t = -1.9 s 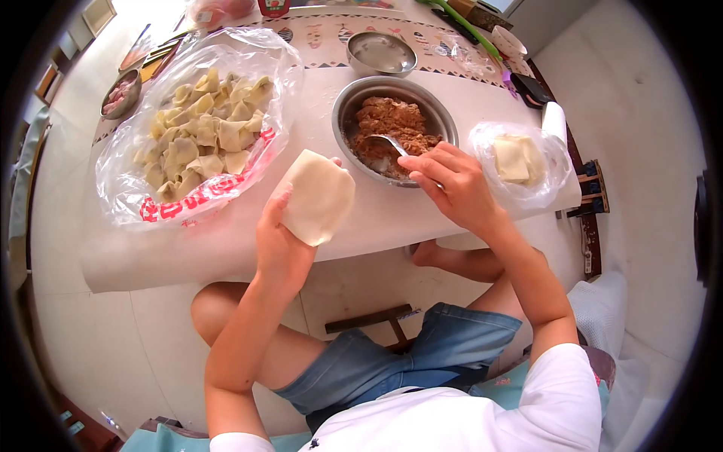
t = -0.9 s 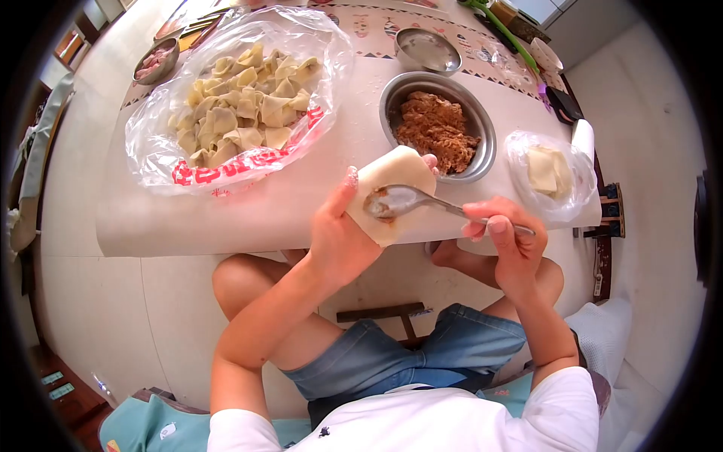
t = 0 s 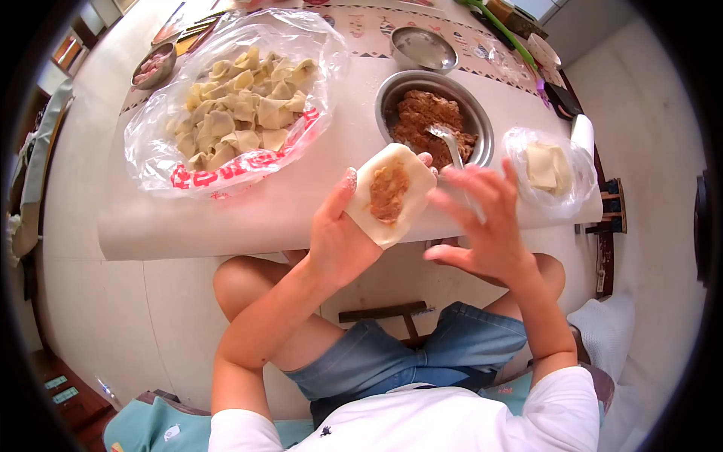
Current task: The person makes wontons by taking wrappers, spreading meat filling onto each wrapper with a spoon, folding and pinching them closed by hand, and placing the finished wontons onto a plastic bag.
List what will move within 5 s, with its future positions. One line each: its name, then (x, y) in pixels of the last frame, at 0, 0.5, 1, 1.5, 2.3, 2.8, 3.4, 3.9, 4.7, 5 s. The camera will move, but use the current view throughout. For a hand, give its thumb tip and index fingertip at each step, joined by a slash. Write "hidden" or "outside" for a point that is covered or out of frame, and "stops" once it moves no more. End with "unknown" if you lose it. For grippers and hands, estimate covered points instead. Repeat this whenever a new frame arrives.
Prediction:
wonton wrapper: (390, 194) (397, 190) (395, 187) (391, 193) (382, 152) (378, 160) (389, 177) hidden hidden hidden
left hand: (350, 164)/(408, 157) (358, 181)/(409, 168) (408, 210)/(417, 166) (381, 183)/(396, 173) (366, 162)/(367, 142) (365, 174)/(361, 143) (369, 181)/(356, 148) (363, 173)/(385, 162) (395, 179)/(415, 169) (397, 182)/(416, 172)
right hand: (430, 241)/(434, 192) (414, 214)/(423, 208) (427, 202)/(439, 193) (416, 231)/(424, 222) (431, 43)/(433, 46) (394, 175)/(392, 149) (400, 162)/(395, 148) (441, 64)/(429, 40) (544, 170)/(541, 175) (548, 161)/(544, 167)

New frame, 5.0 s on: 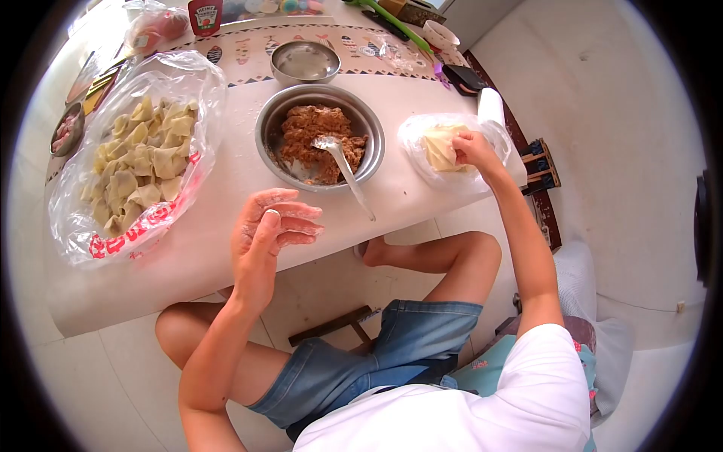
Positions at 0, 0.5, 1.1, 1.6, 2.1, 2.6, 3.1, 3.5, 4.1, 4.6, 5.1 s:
metal spoon: (348, 174) (348, 174) (350, 137) (342, 161) (316, 193) (311, 215) (352, 162) (296, 206) (296, 167) stops
wonton wrapper: (447, 147) (346, 189) (220, 192) (224, 192) (268, 208) (259, 203) (261, 209) (261, 210) (255, 205) (266, 209) (270, 204)
left hand: (271, 210)/(293, 194) (289, 236)/(324, 188) (175, 228)/(194, 182) (179, 211)/(201, 170) (225, 202)/(263, 176) (221, 202)/(259, 177) (219, 205)/(263, 179) (218, 208)/(264, 179) (212, 204)/(252, 176) (227, 209)/(270, 181) (254, 210)/(280, 181)
right hand: (450, 142)/(448, 148) (376, 206)/(370, 192) (358, 159)/(356, 142) (359, 167)/(356, 164) (378, 171)/(342, 183) (390, 219)/(354, 210) (419, 173)/(385, 163) (366, 209)/(336, 205) (351, 177)/(366, 139) (287, 266)/(281, 249) (302, 200)/(306, 189)

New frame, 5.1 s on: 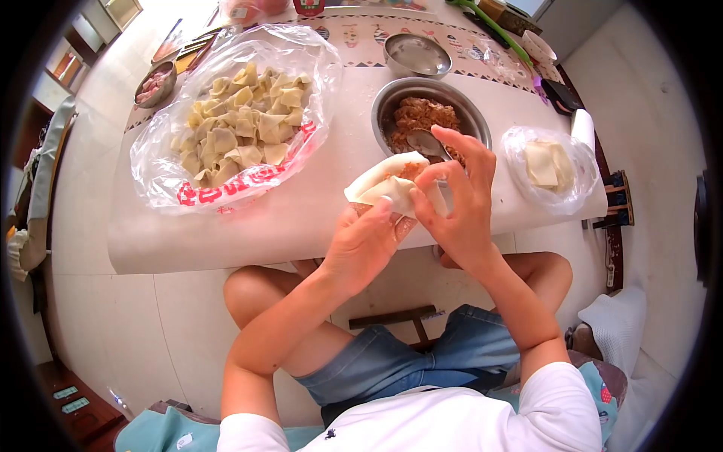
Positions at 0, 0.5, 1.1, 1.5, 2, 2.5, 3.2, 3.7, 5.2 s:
wonton wrapper: (391, 185) (378, 193) (396, 184) (388, 190) (376, 199) (391, 200) (403, 190) (366, 160) hidden
left hand: (375, 187)/(401, 165) (383, 193)/(392, 174) (397, 198)/(402, 172) (399, 201)/(398, 178) (397, 205)/(394, 190) (393, 191)/(396, 179) (393, 203)/(386, 168) (354, 176)/(344, 140) (388, 206)/(411, 188)
right hand: (420, 188)/(428, 177) (408, 214)/(414, 215) (427, 182)/(437, 184) (420, 189)/(430, 196) (408, 210)/(415, 199) (422, 223)/(415, 222) (436, 122)/(422, 131) (404, 93)/(407, 76) (495, 96)/(492, 88)

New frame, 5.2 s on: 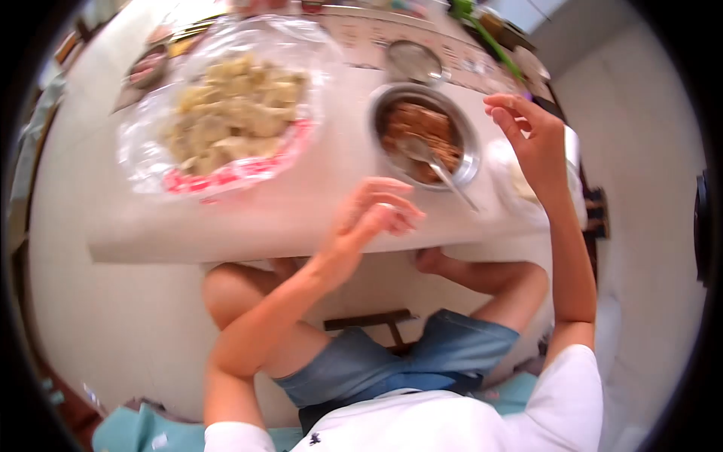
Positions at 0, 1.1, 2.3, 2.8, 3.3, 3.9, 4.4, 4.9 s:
metal spoon: (442, 173) (442, 173) (433, 152) (450, 170) (409, 210) (461, 192) (444, 196) (442, 213)
wonton wrapper: hidden (553, 167) (381, 227) (341, 190) (370, 195) (368, 201) (387, 216) (383, 194)
left hand: (386, 207)/(406, 191) (419, 210)/(438, 207) (378, 202)/(400, 192) (310, 169)/(340, 152) (334, 173)/(370, 160) (341, 180)/(373, 168) (351, 186)/(389, 183) (351, 188)/(385, 177)
right hand: (493, 110)/(491, 102) (575, 161)/(565, 158) (445, 177)/(436, 159) (470, 179)/(461, 172) (456, 249)/(446, 236) (515, 225)/(489, 203) (487, 220)/(470, 208) (491, 200)/(468, 204)

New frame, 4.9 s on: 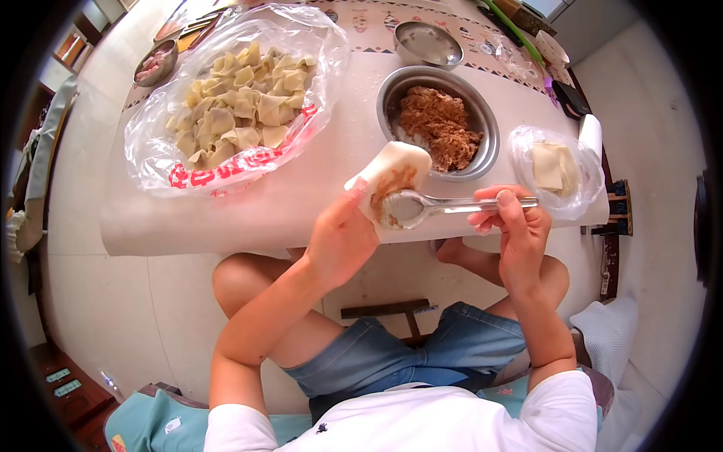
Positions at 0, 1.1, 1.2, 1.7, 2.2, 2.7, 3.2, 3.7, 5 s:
metal spoon: (454, 206) (464, 187) (473, 180) (460, 141) (456, 152) stops
wonton wrapper: (391, 184) (373, 162) (374, 162) (380, 166) (405, 188) (403, 184) (395, 184) (406, 191) (399, 172)
left hand: (356, 178)/(394, 166) (330, 157)/(370, 135) unknown
right hand: (508, 192)/(483, 196) (526, 178)/(499, 174) (524, 182)/(501, 175) (462, 177)/(465, 154) (425, 221)/(432, 222) (429, 209)/(439, 203) (429, 201)/(442, 189) (418, 223)/(420, 219) (410, 179)/(406, 169)

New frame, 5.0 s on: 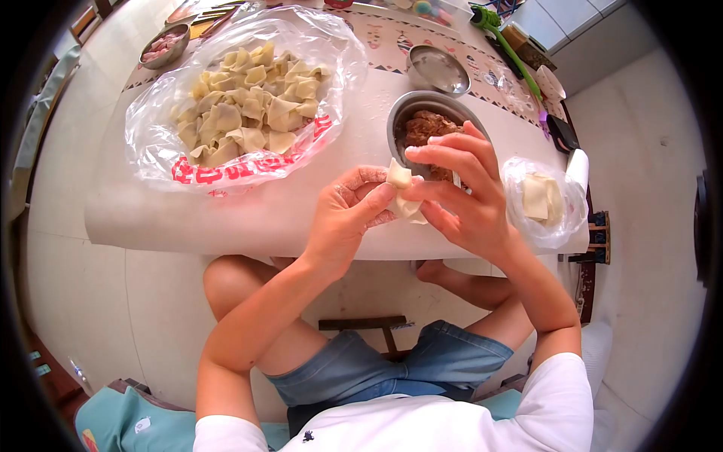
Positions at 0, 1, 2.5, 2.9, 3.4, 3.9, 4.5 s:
wonton wrapper: (403, 193) (316, 43) (320, 52) stops
wonton wrapper: hidden hidden (541, 195) (571, 176) (420, 229) (417, 255) (413, 234)
left hand: (385, 186)/(397, 173) (396, 199)/(408, 172) (413, 205)/(430, 199) (427, 222)/(451, 215) (402, 201)/(444, 208) (389, 194)/(439, 224) (400, 223)/(421, 205)
right hand: (420, 202)/(421, 193) (320, 30)/(311, 16) (541, 201)/(538, 206) (590, 171)/(582, 171) (422, 282)/(429, 271) (444, 225)/(451, 219) (493, 199)/(497, 173)

